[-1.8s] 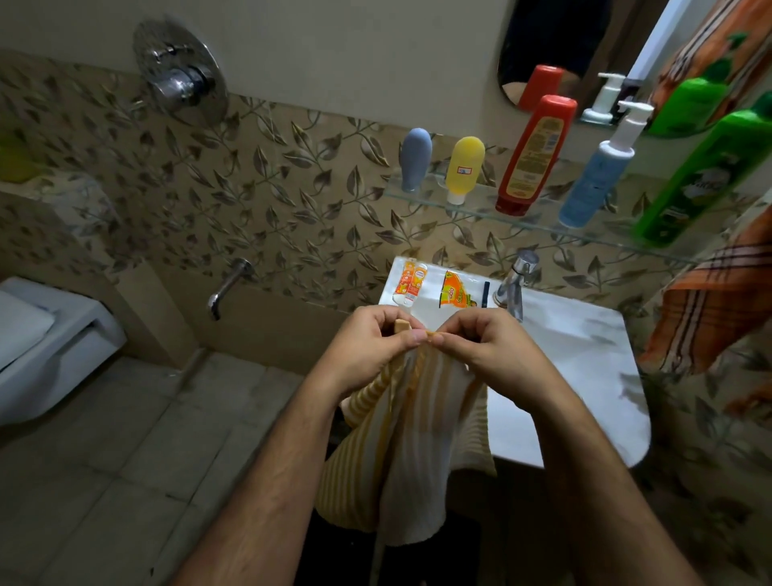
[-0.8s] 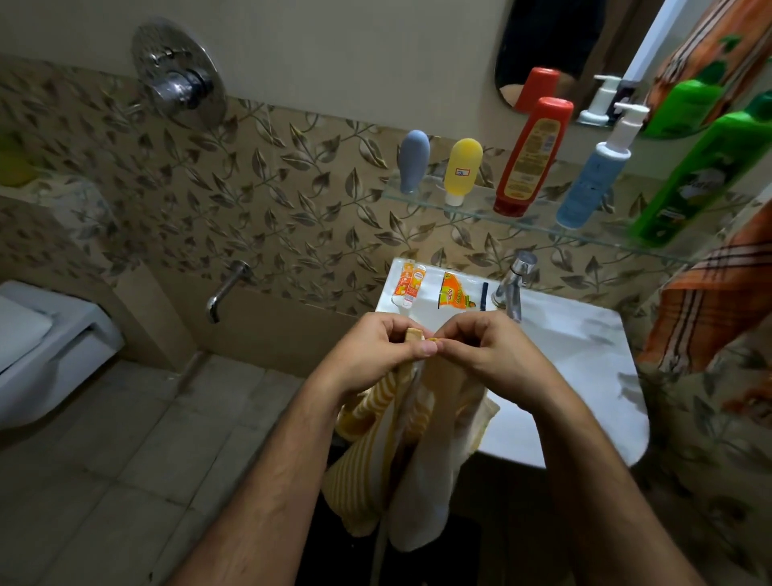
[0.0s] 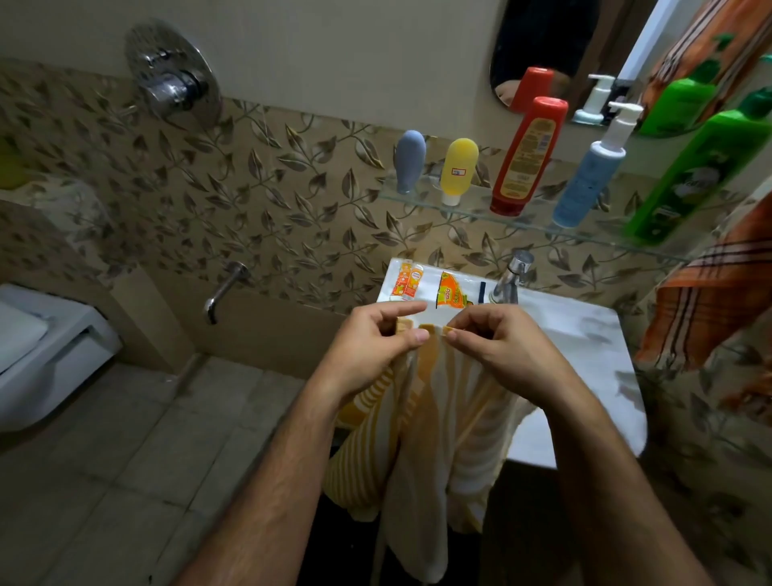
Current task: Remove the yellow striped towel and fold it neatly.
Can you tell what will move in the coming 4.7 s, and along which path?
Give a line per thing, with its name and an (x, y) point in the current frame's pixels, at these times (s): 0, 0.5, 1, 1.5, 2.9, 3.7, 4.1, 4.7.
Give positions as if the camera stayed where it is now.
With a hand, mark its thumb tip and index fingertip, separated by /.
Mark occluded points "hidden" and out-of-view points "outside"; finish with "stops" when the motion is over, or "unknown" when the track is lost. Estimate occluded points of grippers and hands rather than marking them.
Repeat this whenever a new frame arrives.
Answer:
yellow and white striped towel: (416, 441) (411, 431) (428, 429) (400, 435) (319, 444) (264, 471) (241, 459) (275, 418)
left hand: (424, 335)/(427, 305) (415, 321)/(414, 320) (418, 330)/(416, 298) (413, 328)/(411, 330) (340, 327)/(354, 329) (280, 306)/(291, 309) (261, 266)/(273, 268) (218, 232)/(231, 231)
right hand: (443, 330)/(445, 341) (448, 338)/(458, 354) (464, 329)/(466, 341) (440, 344)/(445, 357) (348, 322)/(350, 337) (255, 394)/(263, 354) (243, 373)/(258, 346) (302, 367)/(291, 388)

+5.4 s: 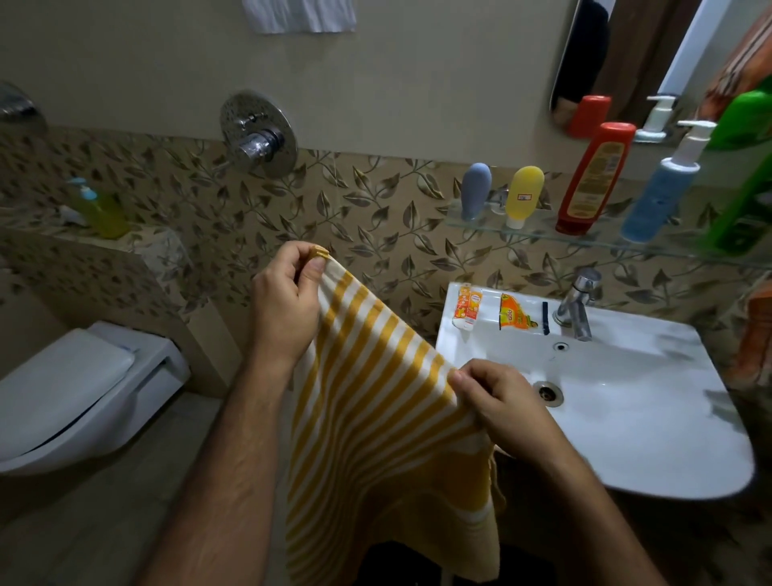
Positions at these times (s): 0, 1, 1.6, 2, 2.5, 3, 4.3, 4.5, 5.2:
yellow and white striped towel: (384, 435) (413, 453) (387, 425) (400, 432) (434, 456) (431, 474) (407, 444) (409, 443) (435, 450)
left hand: (316, 256)/(321, 255) (410, 354)/(422, 341) (381, 304)/(391, 293) (359, 288)/(364, 282) (369, 342)/(366, 315) (427, 375)/(439, 355) (396, 315)/(401, 308) (385, 317)/(391, 309) (370, 331)/(371, 323)
right hand: (453, 369)/(452, 394) (418, 347)/(417, 352) (430, 371)/(429, 373) (438, 381)/(431, 389) (464, 342)/(462, 354) (432, 364)/(428, 367) (427, 395)/(423, 388) (445, 387)/(446, 385) (471, 356)/(466, 364)

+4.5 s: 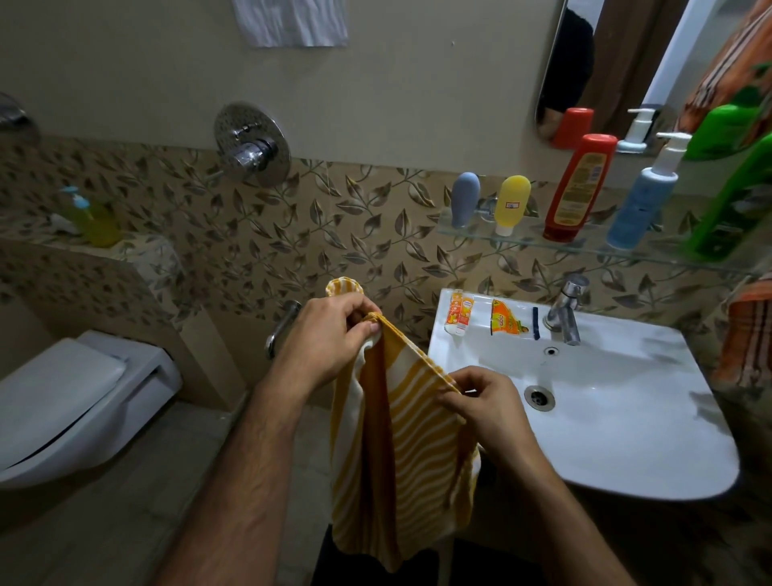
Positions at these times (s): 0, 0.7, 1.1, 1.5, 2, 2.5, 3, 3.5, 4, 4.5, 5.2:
yellow and white striped towel: (401, 447) (426, 454) (428, 475) (420, 472) (415, 446) (433, 451) (438, 476) (419, 458) (412, 441) (405, 459) (403, 463)
left hand: (376, 323)/(381, 315) (361, 337)/(362, 329) (413, 376)/(414, 327) (408, 359)/(415, 351) (380, 330)/(387, 326) (377, 341)/(380, 335) (429, 384)/(438, 340) (414, 360)/(419, 352) (399, 341)/(399, 323) (388, 345)/(389, 341) (406, 350)/(411, 346)
right hand: (436, 392)/(436, 389) (460, 361)/(455, 369) (428, 363)/(424, 368) (430, 384)/(434, 385) (461, 381)/(466, 387) (466, 357)/(466, 368) (435, 375)/(430, 374) (457, 385)/(472, 395) (449, 381)/(438, 358) (436, 373)/(431, 372) (405, 351)/(415, 364)

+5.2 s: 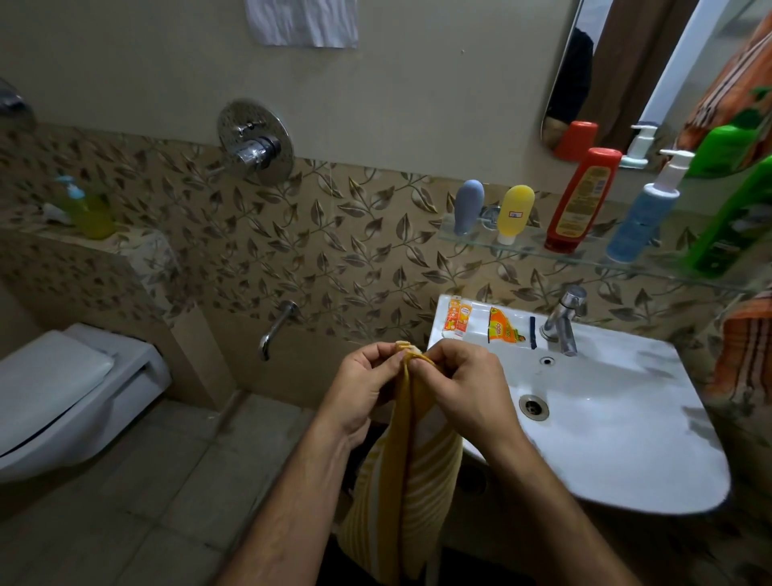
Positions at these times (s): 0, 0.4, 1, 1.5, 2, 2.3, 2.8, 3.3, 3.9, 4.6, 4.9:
yellow and white striped towel: (404, 471) (413, 469) (389, 453) (372, 425) (373, 398) (367, 403) (362, 415) (355, 396) (365, 385) (341, 368) (341, 349)
left hand: (410, 356)/(414, 352) (417, 358)/(422, 348) (373, 305)/(378, 310) (327, 288)/(328, 291) (300, 275)/(299, 275) (289, 272)/(293, 274) (198, 286)/(205, 285) (181, 243)/(190, 242) (171, 218)/(181, 224) (114, 212)/(119, 211) (111, 175)/(133, 186)
right hand: (409, 357)/(419, 370) (414, 348)/(423, 363) (422, 418)/(469, 423) (446, 427)/(467, 450) (491, 402)/(494, 393) (503, 389)/(505, 386) (487, 302)/(461, 294) (472, 285)/(479, 281) (486, 199)/(474, 208) (461, 141)/(453, 155) (488, 131)/(478, 143)

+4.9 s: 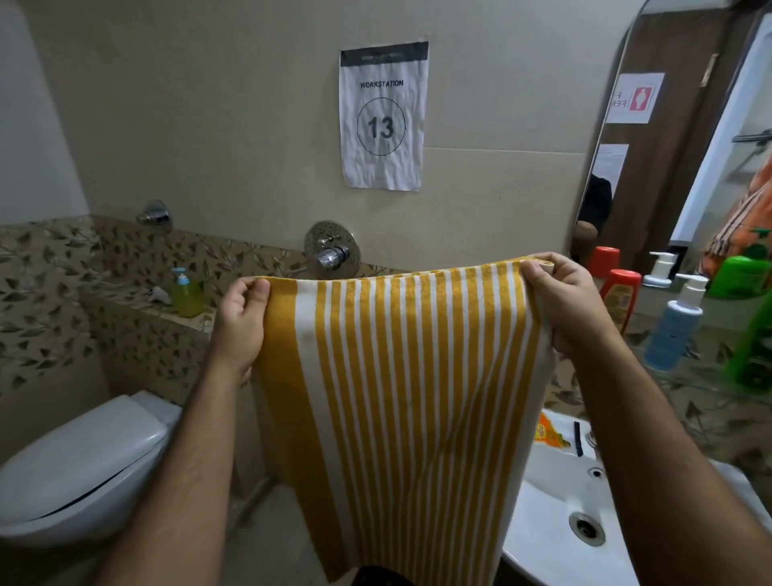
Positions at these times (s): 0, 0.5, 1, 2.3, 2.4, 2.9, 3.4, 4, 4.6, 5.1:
yellow and white striped towel: (404, 417) (429, 433) (403, 373) (390, 439) (392, 435) (392, 421) (395, 435) (385, 438) (378, 450) (392, 433)
left hand: (264, 276)/(272, 283) (316, 374)/(348, 396) (339, 286)/(350, 294) (302, 359)/(307, 364) (299, 351)/(304, 356) (310, 313)/(313, 321) (293, 382)/(302, 378) (306, 370)/(309, 371) (320, 373)/(311, 389) (314, 377)/(283, 327)
right hand: (522, 260)/(515, 268) (492, 256)/(488, 248) (523, 283)/(501, 285) (471, 319)/(469, 329) (477, 323)/(471, 331) (475, 350)/(472, 355) (458, 352)/(452, 358) (467, 342)/(460, 345) (459, 382)/(471, 348) (476, 370)/(473, 337)

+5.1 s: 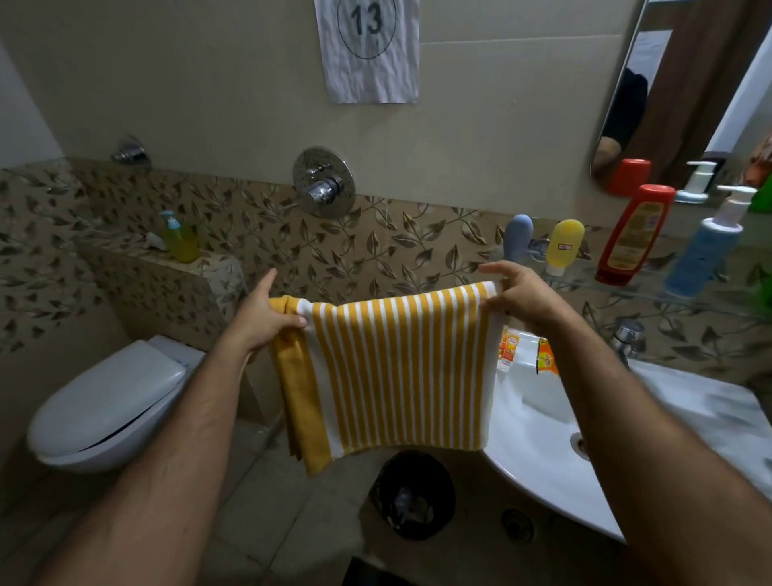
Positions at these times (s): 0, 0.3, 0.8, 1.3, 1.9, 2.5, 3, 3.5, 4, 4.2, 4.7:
yellow and white striped towel: (392, 372) (389, 365) (403, 351) (426, 322) (452, 343) (477, 341) (476, 361) (448, 291) (415, 323) (399, 349) (422, 369)
left hand: (307, 320)/(271, 269) (302, 311)/(286, 277) (308, 293)/(299, 288) (322, 259)/(318, 254) (305, 295)/(362, 315) (375, 338)/(378, 331) (384, 357)/(396, 341) (378, 223)/(385, 232) (346, 252)/(355, 263) (330, 264)/(345, 278) (334, 335)/(334, 336)
right hand: (480, 306)/(477, 270) (486, 285)/(479, 279) (505, 266)/(499, 264) (538, 231)/(534, 226) (523, 207)/(516, 207) (530, 224)/(521, 225) (533, 230)/(523, 235) (605, 187)/(569, 195) (534, 312)/(495, 304) (491, 308)/(479, 312) (490, 301)/(489, 310)

